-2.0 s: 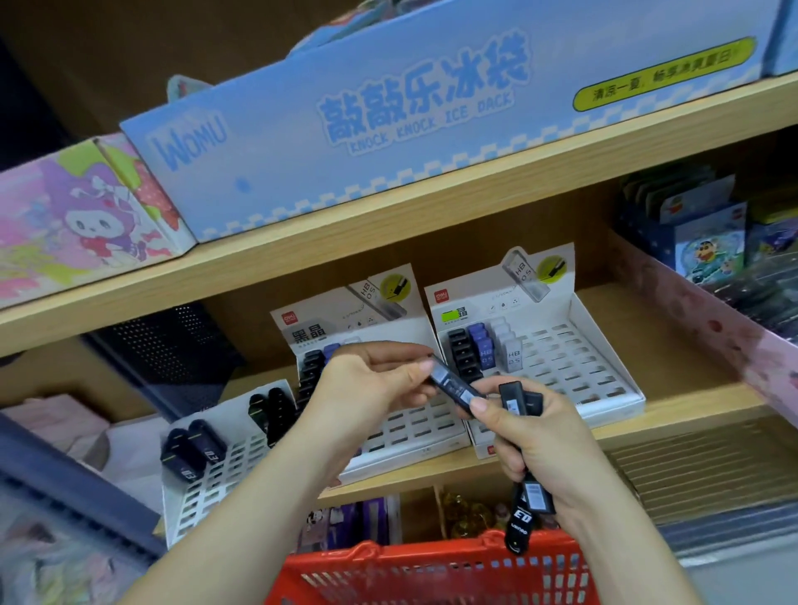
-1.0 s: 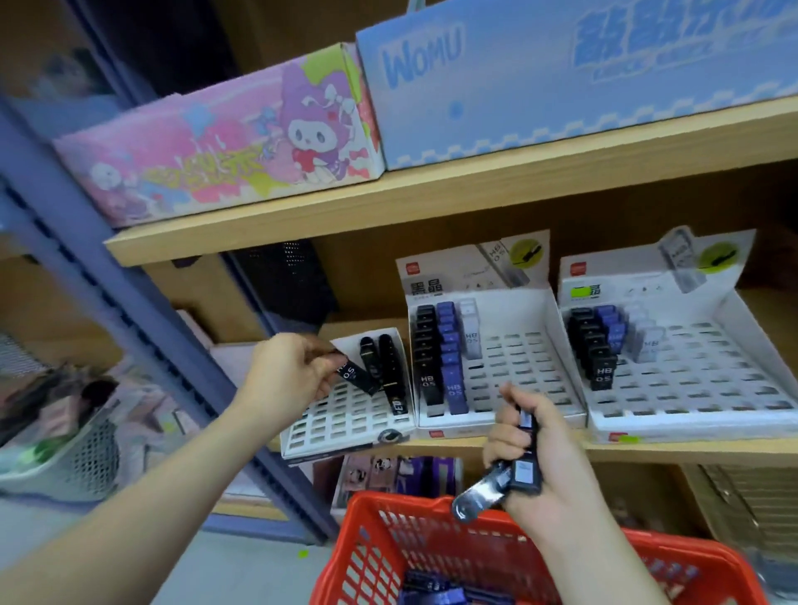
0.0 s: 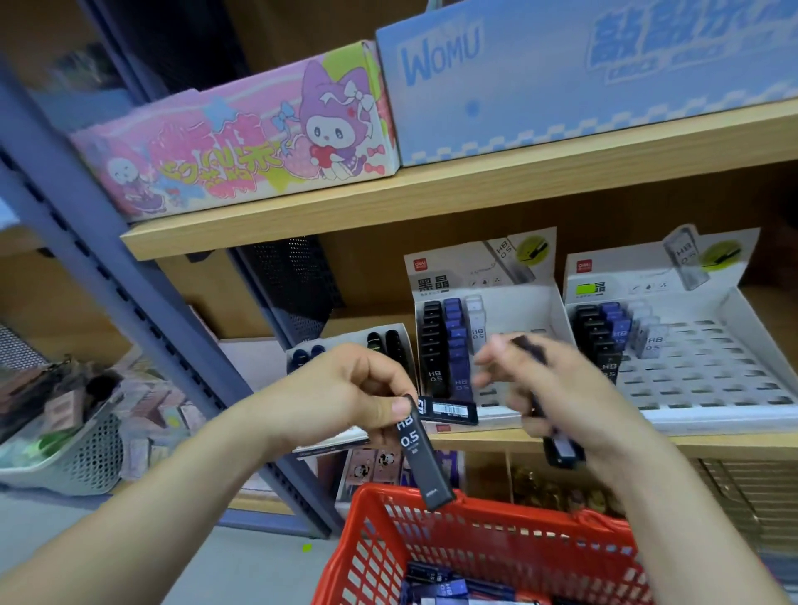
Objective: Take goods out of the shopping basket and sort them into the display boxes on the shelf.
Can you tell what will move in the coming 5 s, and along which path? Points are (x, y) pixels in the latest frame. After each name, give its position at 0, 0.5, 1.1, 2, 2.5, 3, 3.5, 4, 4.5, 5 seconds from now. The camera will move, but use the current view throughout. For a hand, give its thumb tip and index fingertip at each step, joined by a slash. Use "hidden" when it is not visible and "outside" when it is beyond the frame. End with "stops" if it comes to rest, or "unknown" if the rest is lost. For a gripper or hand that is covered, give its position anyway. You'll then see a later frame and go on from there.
black HB pencil lead case: (421, 457) (419, 413) (437, 426) (480, 436) (467, 436) (467, 430) (492, 395) (580, 409) (661, 363) (633, 369)
black rounded E3 lead case: (445, 410) (422, 413) (398, 416) (377, 359) (378, 360) (379, 361) (378, 352) stops
bunch of black pencil lead cases: (546, 405) (452, 420) (462, 492) (504, 494) (507, 496) (508, 486) (533, 459) (617, 484) (703, 450) (717, 472)
left hand: (413, 414)/(414, 422) (401, 382)/(421, 393) (381, 374)/(388, 371) (354, 343)/(370, 333) (360, 336)/(370, 328) (372, 342)/(378, 334) (467, 376)/(480, 402) (573, 354)/(573, 357) (629, 354)/(626, 353) (605, 345)/(614, 335)
right hand: (489, 341)/(476, 361) (394, 420)/(393, 417) (412, 414)/(395, 419) (457, 419)/(437, 413) (460, 406)/(433, 402) (458, 414)/(450, 398) (490, 379)/(485, 368) (564, 372)/(531, 389) (666, 360)/(650, 352) (680, 389)/(671, 380)

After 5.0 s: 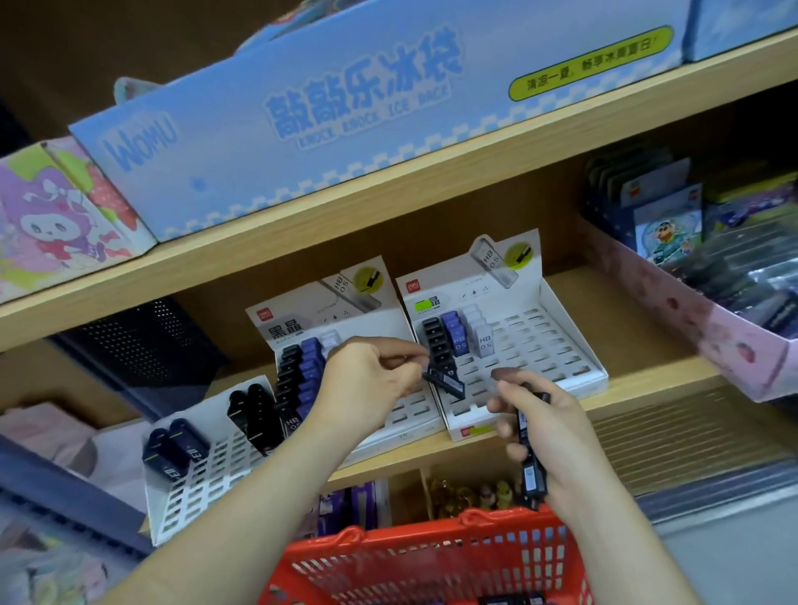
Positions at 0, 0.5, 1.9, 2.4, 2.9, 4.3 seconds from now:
black HB pencil lead case: hidden (519, 416) (430, 396) (333, 382) (350, 344) (357, 343)
bunch of black pencil lead cases: (530, 452) (529, 436) (473, 446) (456, 464) (457, 464) (371, 407)
left hand: (423, 361)/(429, 350) (437, 362)/(441, 349) (408, 421)/(390, 392) (288, 380)/(287, 368) (338, 328)/(339, 314) (309, 425)/(314, 392)
right hand: (494, 384)/(488, 377) (517, 381)/(508, 361) (445, 367)/(426, 364) (402, 409)/(395, 392) (415, 404)/(410, 397) (366, 414)/(361, 402)

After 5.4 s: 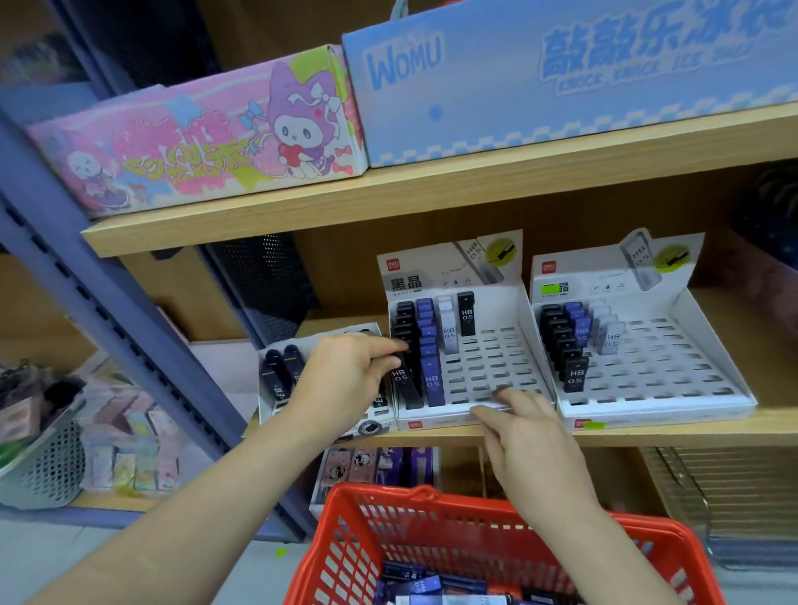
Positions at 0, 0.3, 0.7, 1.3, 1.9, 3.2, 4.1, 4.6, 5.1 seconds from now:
dark HB pencil lead case: hidden hidden hidden hidden hidden (424, 542) (410, 409) (432, 426) (492, 349)
bunch of blue and grey lead cases: hidden hidden hidden hidden hidden (475, 528) (450, 503) (500, 456) (608, 382)
left hand: (396, 353)/(408, 337) (405, 366)/(406, 353) (388, 365)/(403, 351) outside outside (445, 572)/(413, 475) (419, 431)/(432, 425) (431, 400)/(448, 366) (470, 318)/(479, 303)
right hand: (490, 452)/(475, 429) (488, 421)/(482, 406) (488, 420)/(485, 398) outside/(462, 587) outside (426, 510)/(423, 510) (386, 498)/(382, 474) (440, 449)/(458, 433) (566, 356)/(570, 338)

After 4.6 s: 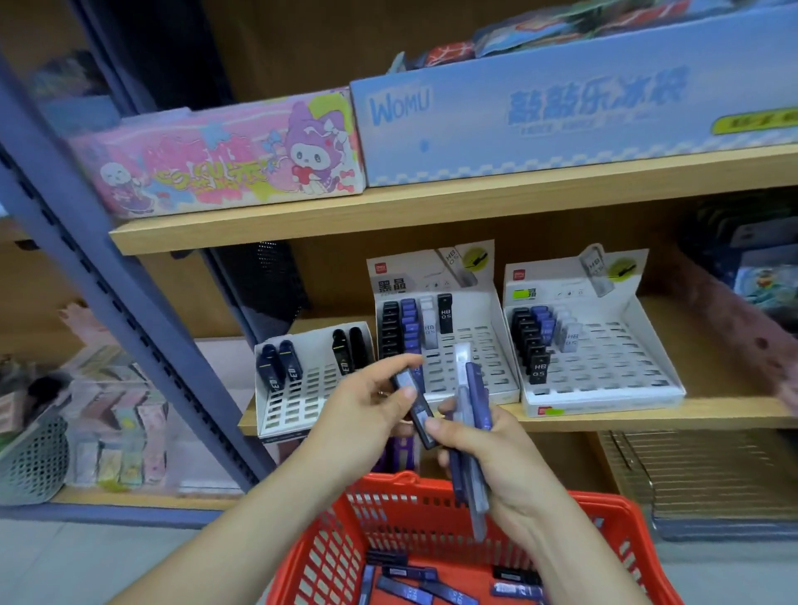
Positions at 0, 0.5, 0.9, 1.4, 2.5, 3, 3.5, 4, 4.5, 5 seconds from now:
dark HB pencil lead case: (415, 407) (467, 343) (537, 355) (541, 374) hidden (546, 377) stops
blue HB pencil lead case: hidden (529, 377) (610, 396) (605, 409) (573, 386) (556, 321) (552, 334) stops
translucent grey pencil lead case: hidden hidden hidden hidden hidden hidden hidden hidden (594, 420) (550, 397)
bunch of blue and grey lead cases: (471, 430) (562, 371) (642, 394) (639, 414) (621, 407) (621, 418) (631, 417) (629, 417) (641, 403) (610, 395)
left hand: (415, 385)/(430, 355) (450, 317)/(457, 304) (533, 331)/(529, 319) (560, 355)/(536, 353) (563, 368)/(569, 351) (548, 311)/(550, 301) (553, 315)/(551, 306) (544, 320)/(558, 323) (615, 419)/(598, 389) (556, 408)/(575, 407)
right hand: (422, 425)/(437, 412) (529, 350)/(532, 335) (615, 365)/(627, 360) (612, 375)/(616, 378) (597, 365)/(576, 369) (595, 388)/(582, 375) (608, 379)/(608, 380) (613, 379)/(597, 379) (609, 368)/(595, 375) (567, 369)/(532, 377)

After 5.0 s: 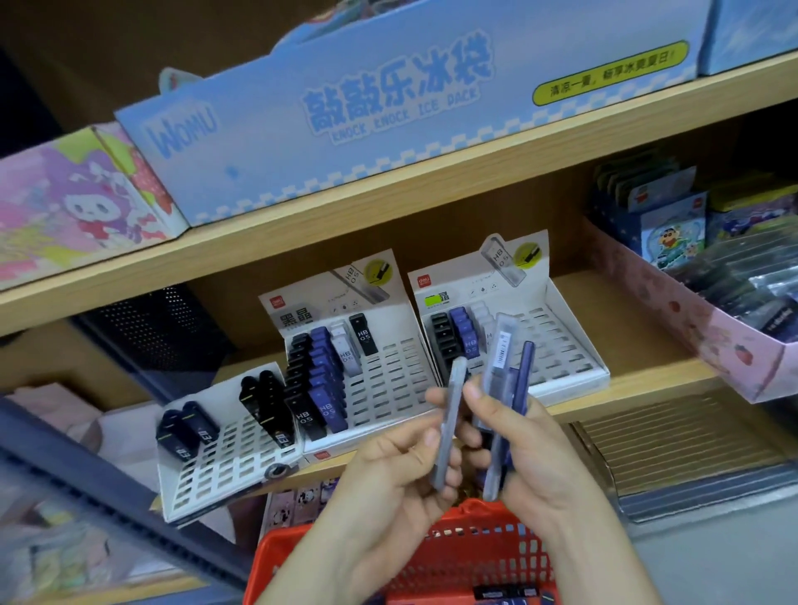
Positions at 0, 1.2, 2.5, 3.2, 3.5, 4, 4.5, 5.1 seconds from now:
translucent grey pencil lead case: (449, 422) (353, 409) (339, 363) (338, 359) (340, 359) (342, 361) (333, 358) (318, 352)
translucent grey pencil lead case: (499, 362) (418, 387) (405, 402) (405, 403) (404, 401) (385, 401) (381, 415) (390, 399)
bunch of blue and grey lead cases: (511, 405) (443, 417) (441, 411) (443, 410) (444, 411) (439, 414) (436, 421) (449, 408)
left hand: (452, 436)/(476, 427) (333, 382)/(334, 359) (350, 326)/(337, 335) (351, 330)/(354, 331) (343, 327)/(347, 326) (342, 333)/(349, 334) (361, 374)/(359, 363) (355, 417)/(355, 405)
right hand: (456, 388)/(438, 397) (381, 432)/(402, 428) (389, 416)/(387, 415) (391, 416)/(402, 386) (394, 411)/(403, 409) (380, 421)/(391, 415) (392, 411)/(383, 417) (392, 401)/(402, 410)

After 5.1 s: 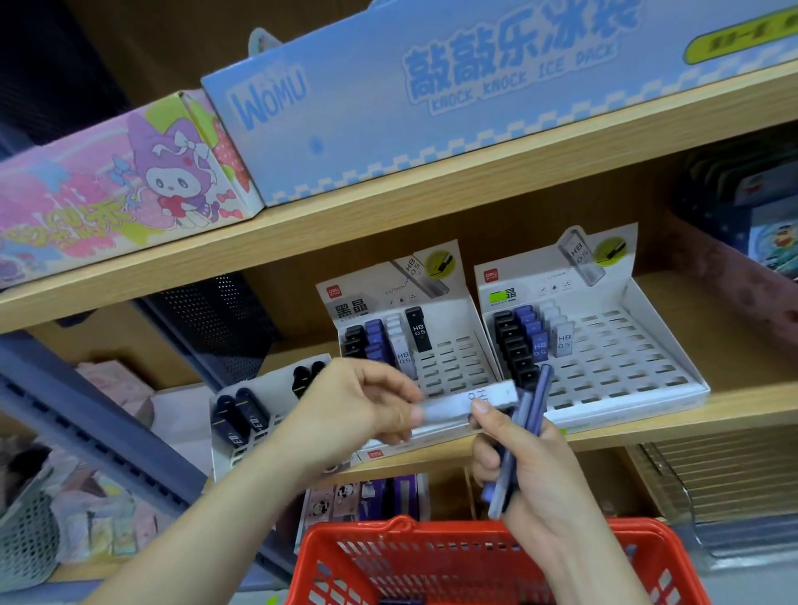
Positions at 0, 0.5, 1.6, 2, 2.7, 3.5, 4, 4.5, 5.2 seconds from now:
translucent grey pencil lead case: (465, 403) (427, 430) (404, 366) stops
translucent grey pencil lead case: (507, 468) (491, 469) (479, 445) (489, 447) (429, 426) (402, 375) (406, 377) (404, 386) (404, 386)
blue HB pencil lead case: hidden hidden (499, 454) (502, 459) (482, 476) (492, 453) (494, 450) (483, 426) (407, 437)
bunch of blue and grey lead cases: (530, 418) (509, 413) (519, 417) (527, 409) (513, 411) (522, 430) (526, 428) (523, 429) (495, 413)
left hand: (422, 419)/(422, 406) (421, 385)/(420, 372) (392, 333)/(397, 317) (383, 336)/(386, 316) (403, 443)/(414, 424) (394, 354)/(394, 340) (394, 348)/(402, 346) (450, 443)/(446, 457) (378, 441)/(376, 410)
right hand: (466, 405)/(474, 415) (445, 408)/(451, 419) (466, 407)/(453, 397) (474, 398)/(451, 395) (464, 386)/(450, 392) (477, 419)/(456, 401) (474, 414)/(458, 390) (485, 397)/(475, 391) (439, 426)/(427, 427)

